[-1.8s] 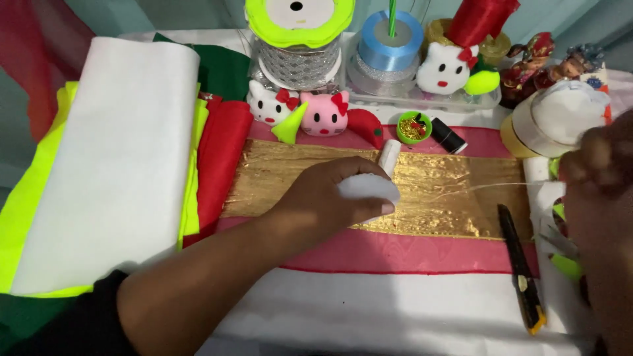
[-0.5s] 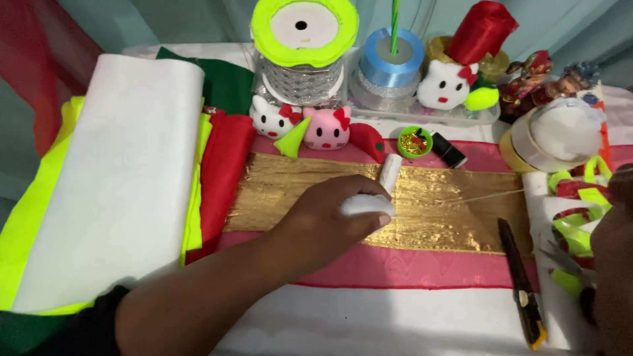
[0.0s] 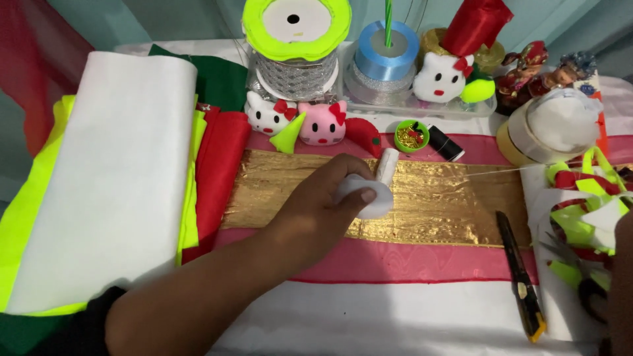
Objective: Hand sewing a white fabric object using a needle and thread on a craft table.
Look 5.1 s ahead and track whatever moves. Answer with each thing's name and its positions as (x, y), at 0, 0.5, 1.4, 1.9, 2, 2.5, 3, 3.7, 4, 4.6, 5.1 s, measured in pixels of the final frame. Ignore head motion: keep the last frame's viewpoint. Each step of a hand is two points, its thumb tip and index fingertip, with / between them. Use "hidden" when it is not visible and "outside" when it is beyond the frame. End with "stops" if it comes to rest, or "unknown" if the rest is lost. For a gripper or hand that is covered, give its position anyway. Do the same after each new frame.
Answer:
white felt piece: (366, 196) (373, 199) (385, 232) (385, 229) (385, 228) (387, 229) (389, 234) stops
sewing needle with white thread: hidden hidden (415, 244) (415, 231) (454, 240) (417, 236) stops
left hand: (367, 192)/(371, 184) (383, 210)/(386, 186) (397, 246)/(403, 219) (397, 239)/(401, 224) (399, 236)/(400, 225) (398, 232)/(404, 221) (401, 237)/(408, 232) stops

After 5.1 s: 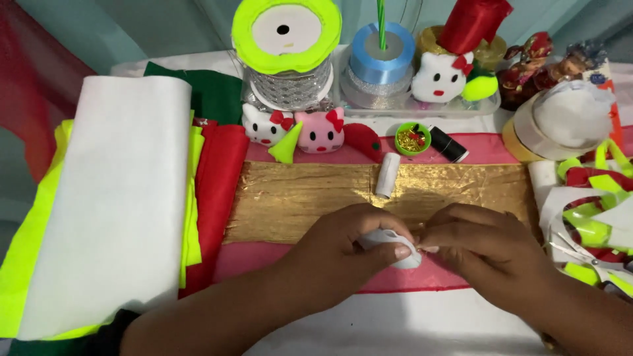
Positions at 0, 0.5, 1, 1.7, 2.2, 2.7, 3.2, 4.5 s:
white felt piece: (394, 246) (392, 247) (388, 242) (386, 248) (376, 236) (370, 229) (371, 222) (371, 220)
sewing needle with white thread: (420, 248) (418, 246) (414, 232) (412, 263) (522, 206) (435, 194) (399, 229) hidden
left hand: (403, 248)/(412, 245) (403, 248)/(410, 242) (401, 245)/(407, 242) (403, 253)/(404, 243) (391, 237)/(391, 227) (393, 229)/(390, 220) (388, 226)/(390, 212) (386, 218)/(383, 219)
right hand: (442, 244)/(419, 241) (434, 248)/(416, 248) (427, 245)/(414, 221) (421, 266)/(406, 266) (559, 196)/(563, 202) (439, 205)/(438, 186) (408, 233)/(398, 227) (601, 181)/(598, 175)

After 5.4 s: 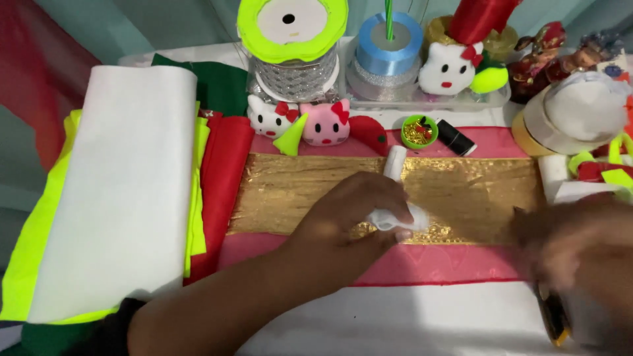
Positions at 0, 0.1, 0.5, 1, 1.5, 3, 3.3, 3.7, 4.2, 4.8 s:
white felt piece: (399, 218) (394, 203) (393, 213) (394, 221) (401, 230) (419, 235) (410, 227) (405, 234) (407, 242) (408, 251)
sewing needle with white thread: hidden hidden (466, 256) (419, 249) (425, 247) (430, 249) (425, 244) (428, 245) (429, 248) (445, 246)
left hand: (402, 231)/(406, 216) (393, 219)/(399, 203) (405, 220)/(404, 204) (410, 230)/(410, 216) (415, 236)/(417, 228) (422, 249)/(425, 237) (413, 238)/(420, 220) (417, 242)/(418, 229) (420, 249)/(424, 239) (420, 259)/(430, 256)
right hand: (569, 271)/(561, 264) outside (467, 246)/(456, 266) (429, 260)/(411, 265) (423, 264)/(411, 267) (424, 265)/(418, 267) (421, 272)/(432, 254) (419, 303)/(455, 263) (423, 298)/(454, 256) (421, 284)/(454, 242)

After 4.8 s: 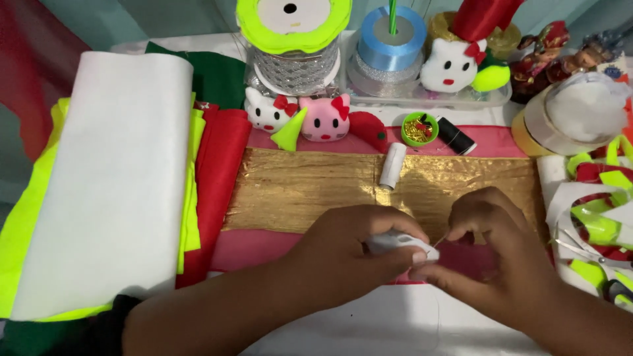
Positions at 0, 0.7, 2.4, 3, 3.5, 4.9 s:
white felt piece: (404, 245) (402, 243) (391, 236) (394, 244) (393, 248) (393, 232)
sewing needle with white thread: (440, 240) (497, 190) hidden (423, 239) (432, 237) (428, 243)
left hand: (415, 253)/(425, 250) (417, 247)/(423, 244) (404, 224)/(407, 226) (410, 235)/(416, 240) (410, 238)/(416, 242) (413, 252)/(418, 223)
right hand: (416, 279)/(450, 237) (515, 175)/(519, 181) (616, 134)/(622, 131) (441, 249)/(423, 229) (442, 241)/(439, 233) (428, 253)/(428, 243)

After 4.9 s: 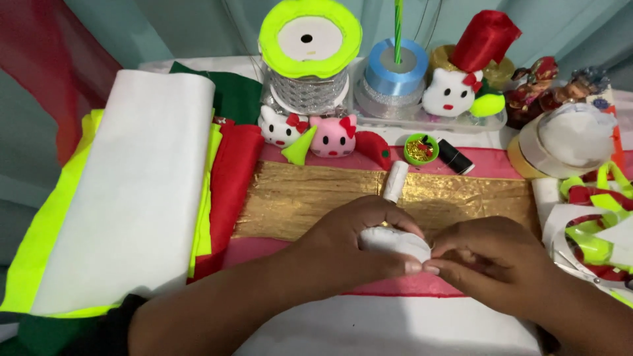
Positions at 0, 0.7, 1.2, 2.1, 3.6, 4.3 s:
white felt piece: (397, 244) (398, 262) (390, 243) (392, 243) (397, 247) (398, 248)
sewing needle with white thread: (429, 257) (454, 266) (449, 242) (431, 248) stops
left hand: (416, 263)/(421, 237) (413, 278)/(423, 258) (408, 251)/(411, 233) (409, 246)/(415, 240) (414, 250)/(422, 241) (415, 253)/(424, 243)
right hand: (429, 267)/(430, 257) (456, 264)/(461, 269) (458, 247)/(459, 249) (461, 253)/(438, 249) (466, 235)/(429, 242) (467, 235)/(431, 244)

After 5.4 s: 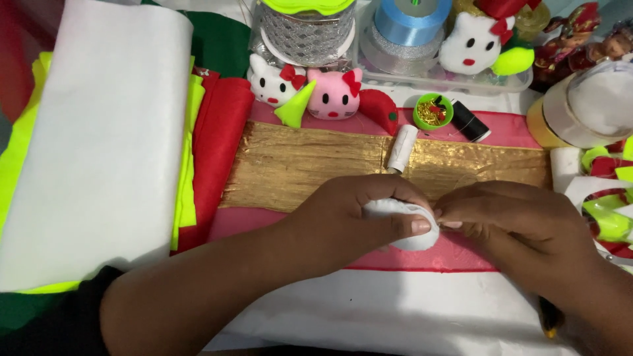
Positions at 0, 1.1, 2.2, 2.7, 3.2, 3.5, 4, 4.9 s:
white felt piece: (405, 222) (405, 221) (389, 196) (380, 182) (383, 184) (395, 193) (403, 205) (398, 195)
sewing needle with white thread: (439, 220) (439, 218) (560, 185) (543, 189) (529, 192) (521, 194) (432, 193) (496, 168)
left hand: (426, 223)/(431, 220) (427, 220)/(428, 217) (406, 198)/(406, 195) (398, 183)/(397, 184) (399, 178)/(396, 177) (411, 201)/(416, 183) (412, 201)/(422, 200) (406, 193)/(413, 179)
right hand: (470, 220)/(439, 220) (450, 223)/(433, 219) (560, 194)/(565, 169) outside/(527, 230) (581, 221)/(573, 172) (539, 191)/(512, 198) (442, 202)/(428, 197) (517, 163)/(491, 159)

